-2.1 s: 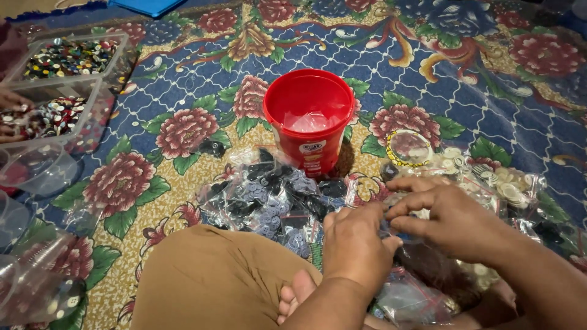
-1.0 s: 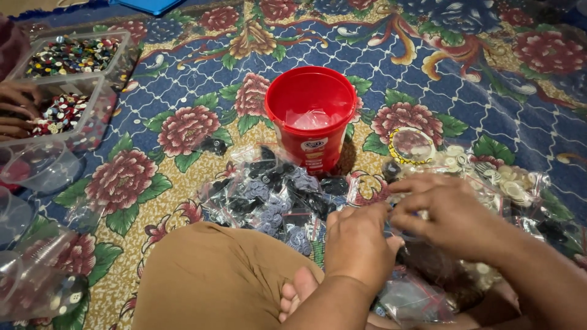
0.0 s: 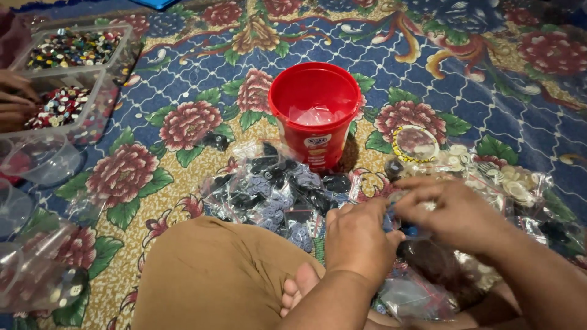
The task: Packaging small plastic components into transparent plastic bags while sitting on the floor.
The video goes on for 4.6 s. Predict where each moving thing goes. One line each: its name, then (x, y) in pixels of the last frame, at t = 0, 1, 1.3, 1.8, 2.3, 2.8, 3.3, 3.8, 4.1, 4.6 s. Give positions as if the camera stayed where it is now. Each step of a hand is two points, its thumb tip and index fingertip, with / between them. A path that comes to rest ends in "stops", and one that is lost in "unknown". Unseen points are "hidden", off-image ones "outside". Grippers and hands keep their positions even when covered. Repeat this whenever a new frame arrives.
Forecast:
right hand: (399, 211)/(400, 224) (400, 213)/(399, 203) (396, 212)/(398, 210) (396, 223)/(395, 217) (398, 219)/(404, 227) (393, 228)/(391, 209) (408, 215)/(409, 221) (433, 216)/(439, 216) (413, 231)/(430, 235) (409, 216)/(414, 226)

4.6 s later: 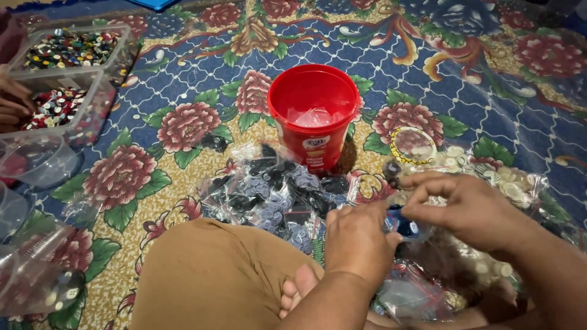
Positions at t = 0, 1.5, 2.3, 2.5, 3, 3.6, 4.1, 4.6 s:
small clear zip bag of blue buttons: (391, 218) (388, 220) (388, 217) (395, 223) (387, 229) (389, 234) (398, 238) (455, 200)
left hand: (391, 239)/(390, 209) (388, 236)/(385, 213) (391, 241)/(390, 194) (405, 227)/(398, 204) (393, 210)/(385, 211) (387, 215)/(391, 218) (397, 217)/(398, 212) (421, 247)/(415, 260)
right hand: (408, 215)/(413, 225) (404, 217)/(416, 223) (396, 236)/(404, 242) (406, 214)/(410, 230) (406, 211)/(394, 189) (407, 219)/(406, 227) (408, 212)/(410, 223) (467, 181)/(456, 190)

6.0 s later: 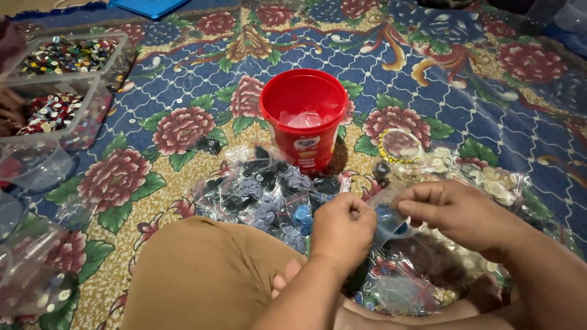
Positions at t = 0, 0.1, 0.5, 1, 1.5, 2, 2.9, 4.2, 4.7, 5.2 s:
small clear zip bag for blue buttons: (385, 205) (383, 206) (379, 212) (366, 196) (363, 195) (363, 193) (366, 201) stops
left hand: (366, 215)/(367, 222) (364, 216)/(363, 223) (373, 219)/(380, 209) (365, 196)/(354, 203) (356, 190)/(354, 193) (365, 196)/(360, 186) (366, 214)/(355, 184) (379, 220)/(367, 192) (380, 221)/(368, 193) (375, 221)/(362, 195)
right hand: (403, 208)/(396, 220) (404, 202)/(390, 213) (387, 214)/(382, 216) (378, 206)/(374, 199) (368, 210)/(370, 199) (373, 197)/(364, 204) (391, 204)/(391, 203) (402, 229)/(406, 219) (379, 200)/(388, 209) (381, 216)/(384, 217)

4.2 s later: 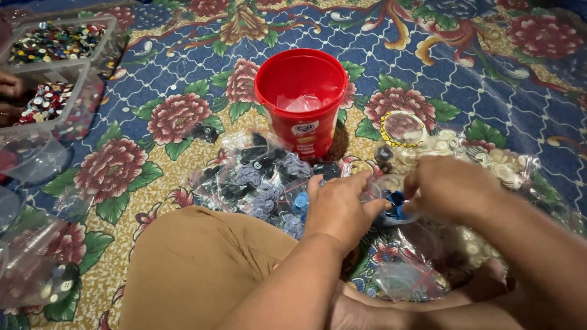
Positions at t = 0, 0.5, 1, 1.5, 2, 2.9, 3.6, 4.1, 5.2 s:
left hand: (384, 206)/(371, 176) (385, 207)/(372, 177) (380, 206)/(366, 180) (377, 207)/(364, 179) (379, 203)/(368, 176) (382, 207)/(370, 181) (378, 207)/(367, 180) (382, 208)/(366, 178) (376, 212)/(368, 192)
right hand: (408, 215)/(412, 203) (384, 185)/(394, 194) (386, 201)/(389, 202) (392, 186)/(395, 188) (397, 192)/(397, 187) (391, 182)/(384, 183) (378, 208)/(389, 208) (383, 194)/(384, 197) (404, 195)/(400, 184)

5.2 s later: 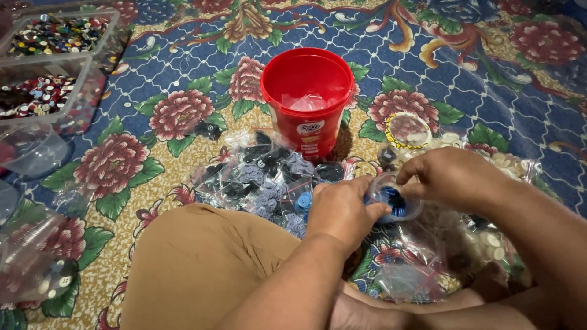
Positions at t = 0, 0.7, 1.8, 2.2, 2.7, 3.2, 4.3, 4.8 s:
left hand: (380, 212)/(372, 192) (383, 213)/(374, 194) (384, 210)/(372, 184) (382, 211)/(374, 191) (383, 211)/(371, 187) (385, 209)/(370, 182) (385, 210)/(371, 181) (384, 213)/(376, 181)
right hand: (408, 196)/(404, 185) (404, 182)/(396, 191) (390, 203)/(397, 209) (399, 188)/(403, 196) (403, 184)/(400, 181) (398, 197)/(403, 199) (406, 204)/(414, 211) (420, 191)/(418, 196)

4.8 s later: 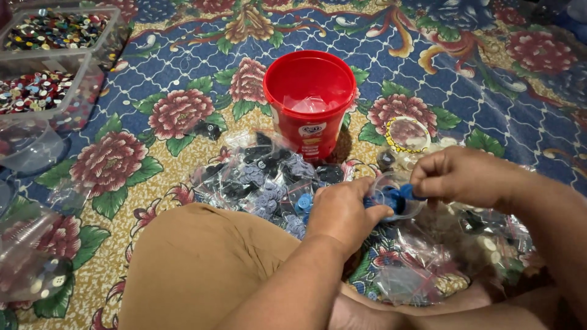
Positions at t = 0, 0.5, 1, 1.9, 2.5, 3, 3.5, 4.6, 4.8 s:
right hand: (419, 194)/(418, 200) (401, 185)/(404, 194) (396, 178)/(388, 182) (403, 194)/(412, 200) (411, 207)/(404, 201) (398, 208)/(408, 211) (394, 195)/(397, 187) (415, 220)/(407, 209) (405, 216)/(407, 218)

